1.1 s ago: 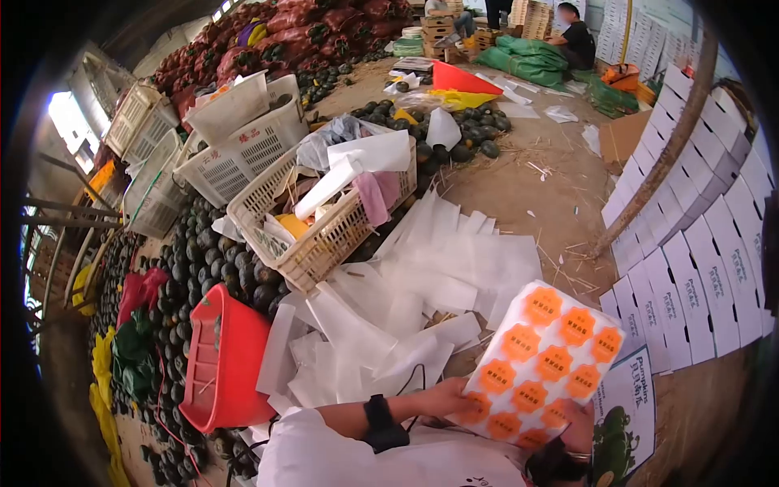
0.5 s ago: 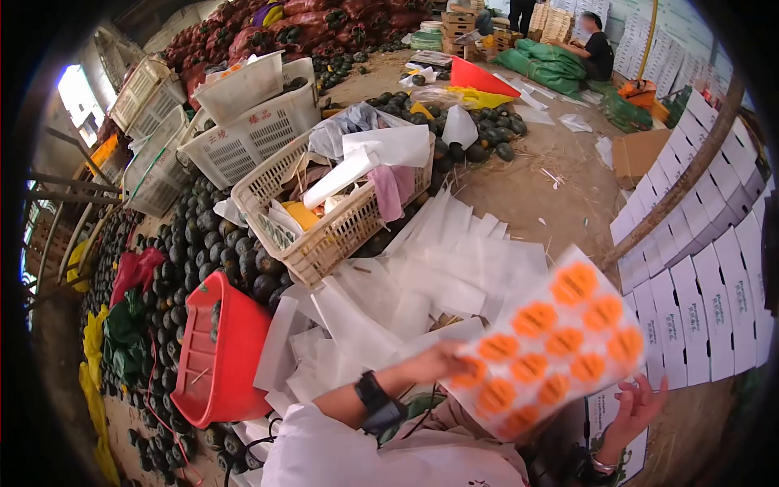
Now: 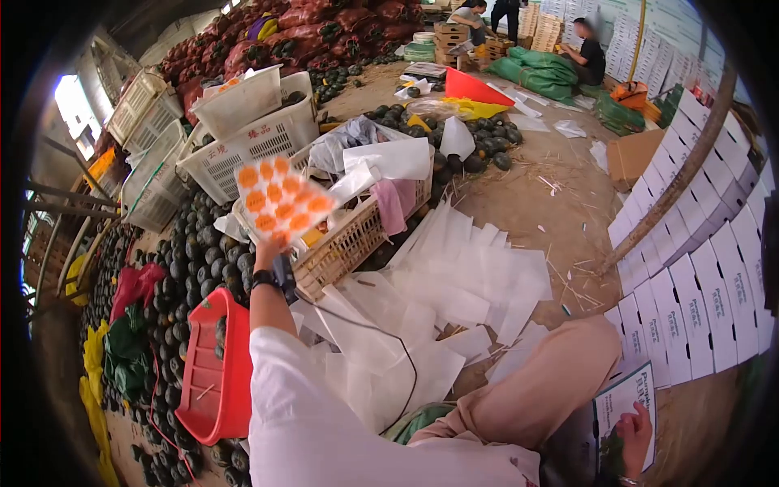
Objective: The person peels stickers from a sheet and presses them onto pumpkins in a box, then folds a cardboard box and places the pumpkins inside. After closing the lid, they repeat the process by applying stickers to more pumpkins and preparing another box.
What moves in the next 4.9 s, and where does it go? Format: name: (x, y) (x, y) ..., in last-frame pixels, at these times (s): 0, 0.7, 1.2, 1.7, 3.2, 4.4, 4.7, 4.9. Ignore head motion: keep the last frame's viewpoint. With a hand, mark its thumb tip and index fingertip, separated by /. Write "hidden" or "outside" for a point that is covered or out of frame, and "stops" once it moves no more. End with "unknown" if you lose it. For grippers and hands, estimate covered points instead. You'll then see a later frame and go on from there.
sheet of orange stickers: (280, 200) hidden hidden hidden (669, 459) (669, 459) (669, 459) hidden
right hand: (628, 421)/(635, 405) (642, 471)/(649, 463) outside (624, 470)/(626, 464) (628, 440)/(616, 437) (625, 450)/(632, 418) (658, 457)/(658, 446) (670, 471)/(672, 466)

